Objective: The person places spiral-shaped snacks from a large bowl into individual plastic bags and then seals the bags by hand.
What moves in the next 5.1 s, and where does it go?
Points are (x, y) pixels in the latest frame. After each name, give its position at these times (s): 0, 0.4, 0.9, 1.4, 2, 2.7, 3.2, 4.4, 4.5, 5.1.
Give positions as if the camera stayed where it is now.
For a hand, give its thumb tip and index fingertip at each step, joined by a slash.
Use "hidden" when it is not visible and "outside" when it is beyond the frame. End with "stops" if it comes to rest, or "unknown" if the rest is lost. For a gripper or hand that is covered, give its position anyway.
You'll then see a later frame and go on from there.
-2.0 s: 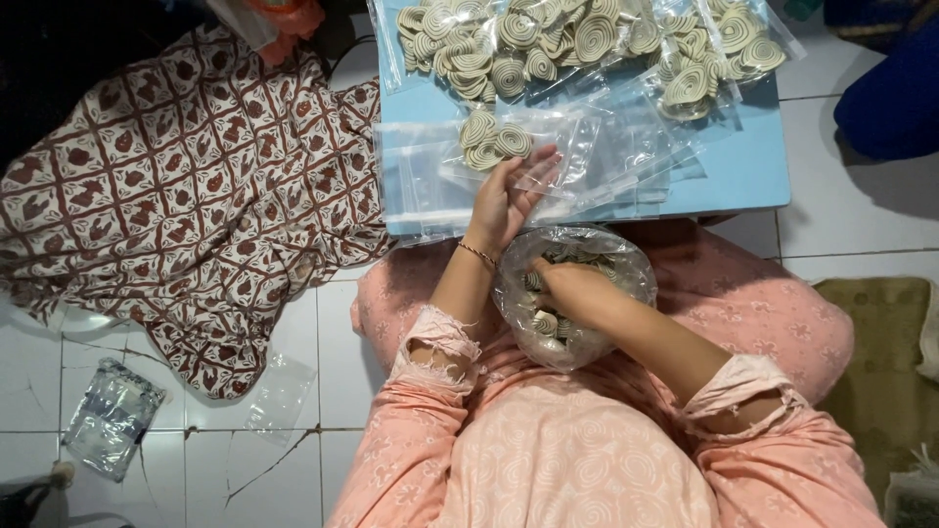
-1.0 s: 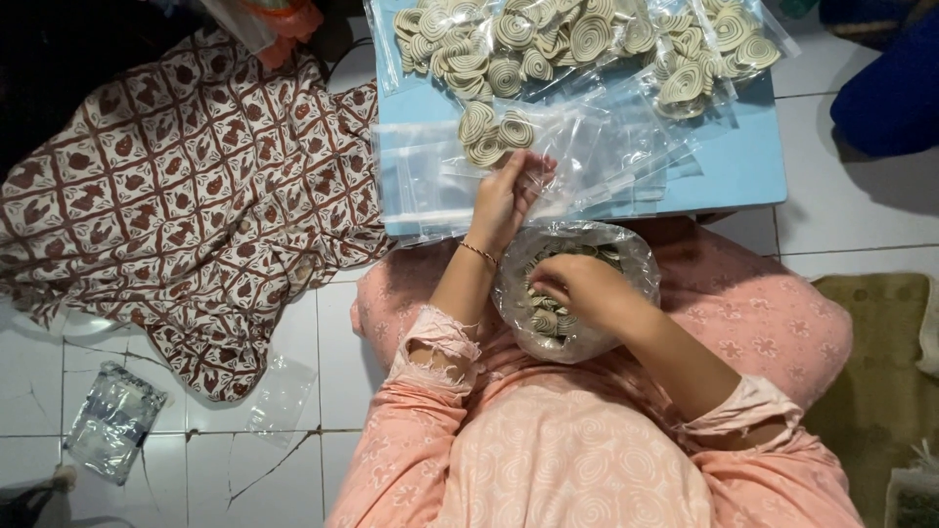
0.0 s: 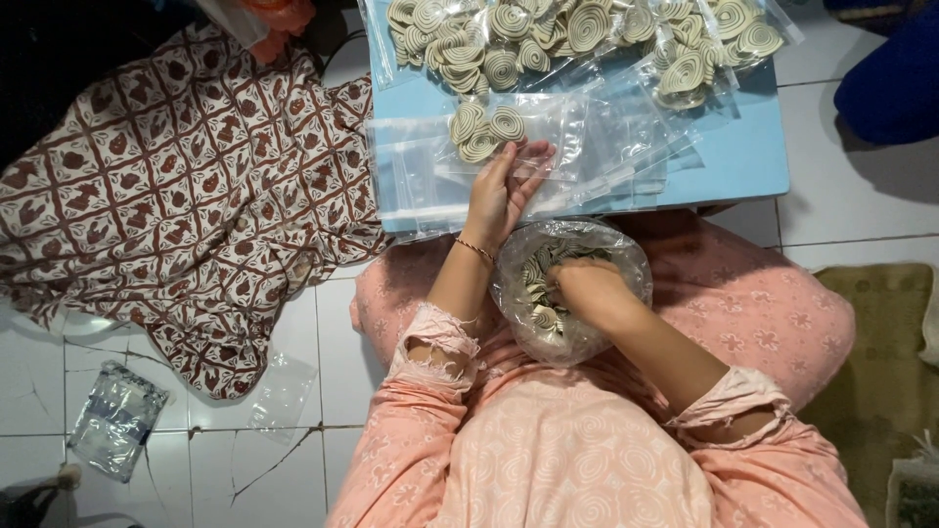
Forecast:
half-round spiral snack: hidden hidden (615, 194) (608, 144) (609, 138) (608, 139) (590, 150) (539, 169) (540, 170) (534, 178)
left hand: (509, 147)/(529, 137) (510, 147)/(530, 138) (511, 151)/(530, 142) (511, 152)/(529, 143) (512, 153)/(530, 144) (512, 152)/(531, 143) (512, 153)/(530, 144) (514, 152)/(538, 153) stops
right hand: (555, 300)/(554, 290) (559, 292)/(564, 290) (634, 214)/(639, 204) (619, 161)/(622, 153) (619, 154)/(622, 146) (618, 154)/(620, 149) (601, 166)/(604, 160) (567, 169)/(554, 155) (564, 174)/(555, 158) (542, 166)/(535, 159)

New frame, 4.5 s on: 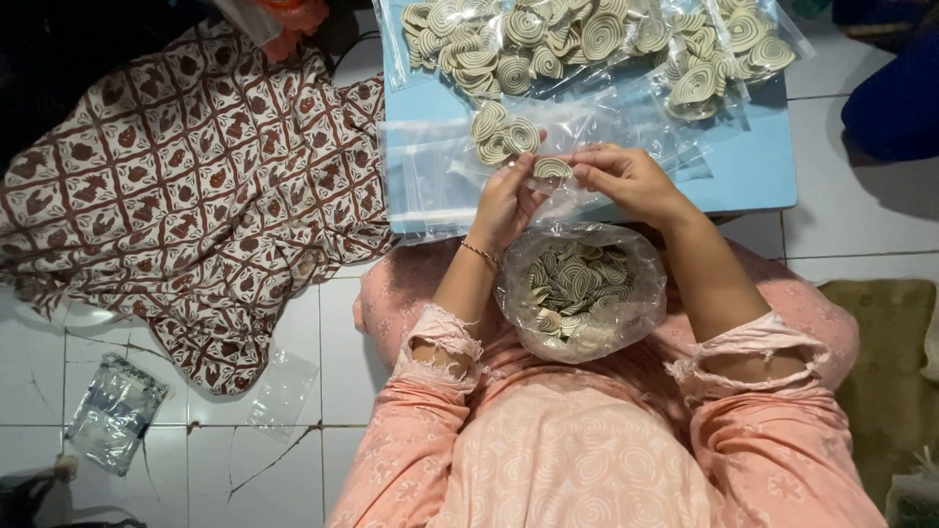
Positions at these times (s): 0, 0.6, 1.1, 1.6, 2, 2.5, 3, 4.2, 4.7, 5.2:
small clear plastic bag of spiral snacks: (533, 145) (533, 145) (530, 145) (529, 144) (530, 141) (564, 105) (542, 133) (512, 143) stops
half-round spiral snack: (552, 169) (546, 176) (539, 169) (521, 160) (513, 158) hidden hidden hidden hidden hidden
left hand: (527, 152)/(550, 151) (530, 159)/(549, 153) (525, 156)/(546, 149) (528, 162)/(548, 156) (526, 160)/(547, 150) (566, 171)/(557, 160) (544, 172)/(484, 56) (569, 180)/(571, 106) (570, 179)/(566, 112) (570, 180)/(563, 112)
right hand: (576, 172)/(568, 156) (554, 164)/(548, 157) (549, 176)/(543, 155) (552, 171)/(531, 154) (551, 165)/(544, 141) (590, 139)/(592, 97) (576, 165)/(570, 123) (618, 142)/(610, 127) (567, 302)/(532, 287) (529, 293)/(518, 291)

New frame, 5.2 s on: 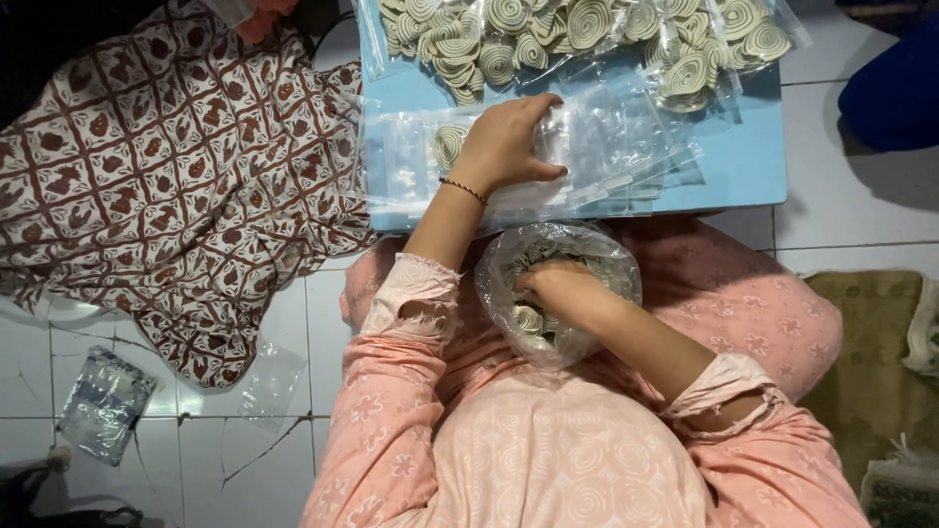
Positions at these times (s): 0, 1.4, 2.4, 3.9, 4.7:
small clear plastic bag of spiral snacks: (508, 142) (524, 154) (503, 154) (512, 157) (512, 156)
yellowish spiral snack: hidden (578, 155) (521, 146) (512, 136) (512, 136)
left hand: (567, 179)/(561, 106) (573, 205)/(579, 104) (520, 197)/(472, 97) (521, 183)/(509, 145) (522, 183)/(511, 141)
right hand: (523, 295)/(513, 292) (596, 154)/(597, 141) (549, 145)/(540, 141) (563, 145)/(553, 130) (526, 304)/(524, 291)

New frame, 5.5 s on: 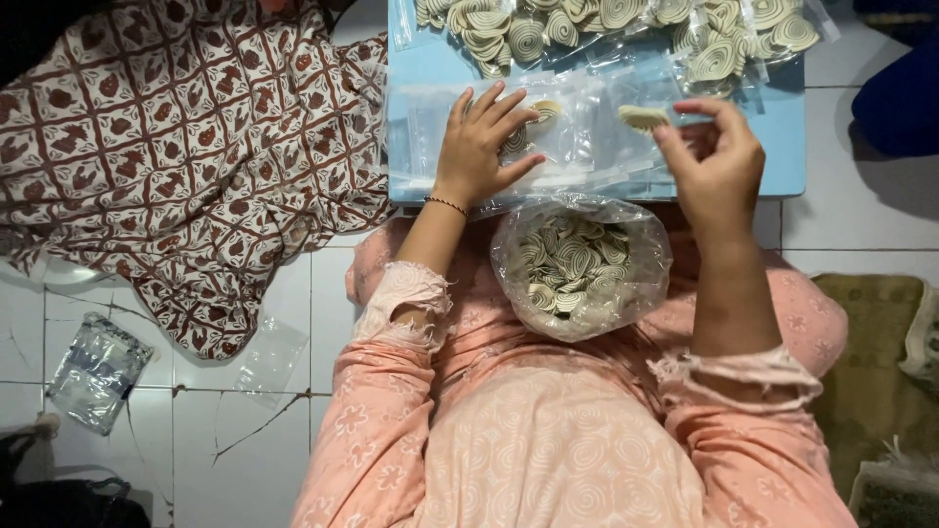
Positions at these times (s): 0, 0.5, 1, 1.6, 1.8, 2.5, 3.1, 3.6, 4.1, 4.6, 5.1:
curved striped spiral snack: (643, 117) (592, 122) (570, 136) (544, 132) stops
right hand: (661, 131)/(677, 110) (609, 114)/(613, 109) (594, 130)/(588, 115) (570, 132)/(564, 130) (612, 117)/(600, 109) (536, 255)/(525, 231) (558, 259)/(557, 246) (559, 262)/(555, 248) (556, 296)/(549, 272) (554, 299)/(556, 298) (567, 307)/(563, 306)

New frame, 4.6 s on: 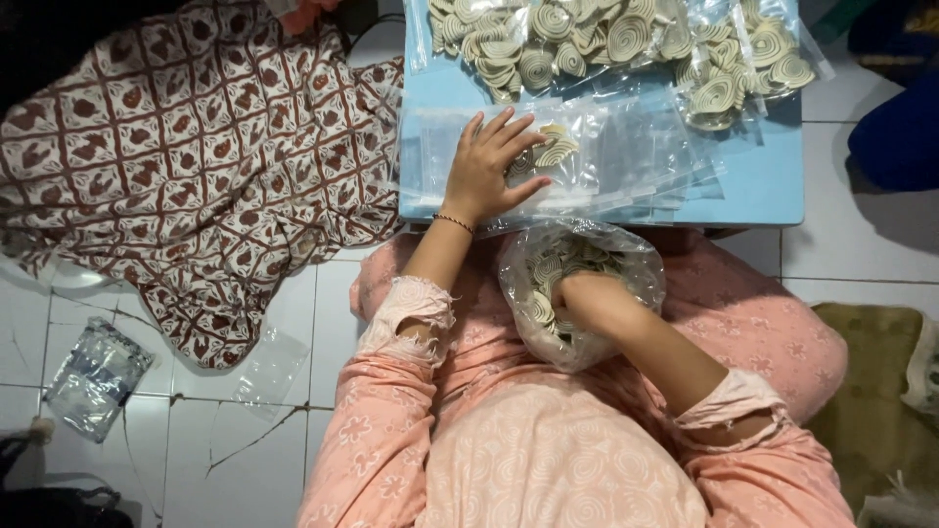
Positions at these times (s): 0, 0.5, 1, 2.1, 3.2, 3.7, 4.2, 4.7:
cream striped spiral snack: hidden hidden hidden (645, 172) (624, 126) (609, 133) (596, 143) (576, 156)
right hand: (560, 316)/(561, 315) (572, 324)/(567, 324) (575, 311)/(571, 312) (650, 167)/(609, 150) (628, 115)/(597, 120) (601, 119)/(601, 113) (607, 138)/(601, 138) (596, 146)/(594, 130)

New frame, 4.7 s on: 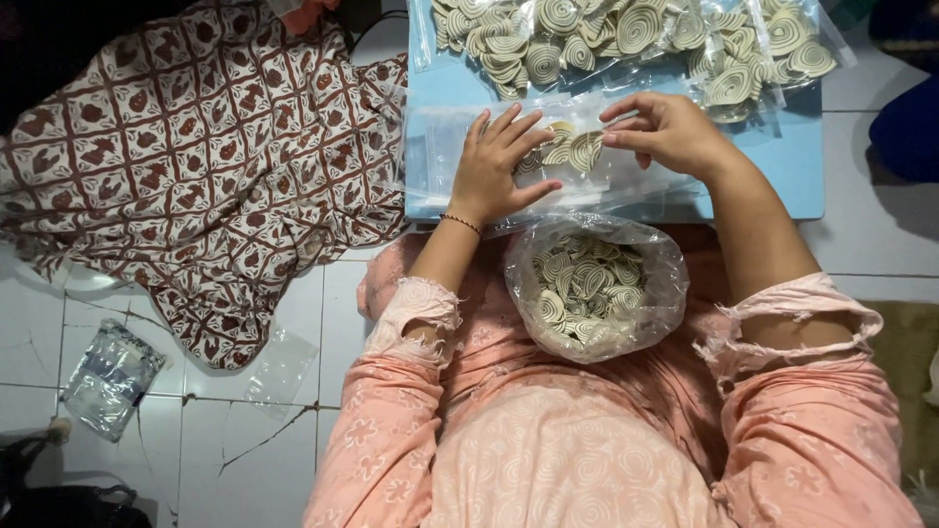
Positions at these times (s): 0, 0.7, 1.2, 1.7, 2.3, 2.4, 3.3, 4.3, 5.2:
small clear plastic bag of spiral snacks: (555, 151) (552, 151) (551, 153) (551, 154) (551, 153) (551, 154) (561, 155) (614, 122) (601, 155)
yellowish spiral snack: (559, 131) (559, 131) (559, 131) (559, 131) (559, 131) (559, 131) (559, 131) (586, 111) hidden
cream striped spiral snack: (585, 151) (580, 149) (565, 161) (561, 162) (560, 158) (559, 159) (564, 163) (632, 125) hidden
left hand: (562, 186)/(556, 137) (559, 195)/(548, 132) (562, 196)/(548, 135) (560, 197)/(548, 139) (559, 197)/(547, 138) (557, 198)/(548, 138) (523, 177)/(515, 109) (589, 186)/(589, 139) (606, 185)/(600, 131)
right hand: (606, 140)/(603, 123) (604, 161)/(601, 136) (590, 164)/(589, 151) (584, 167)/(582, 163) (587, 156)/(584, 148) (584, 161)/(583, 146) (627, 129)/(594, 150) (662, 99)/(679, 47) (640, 148)/(665, 88)

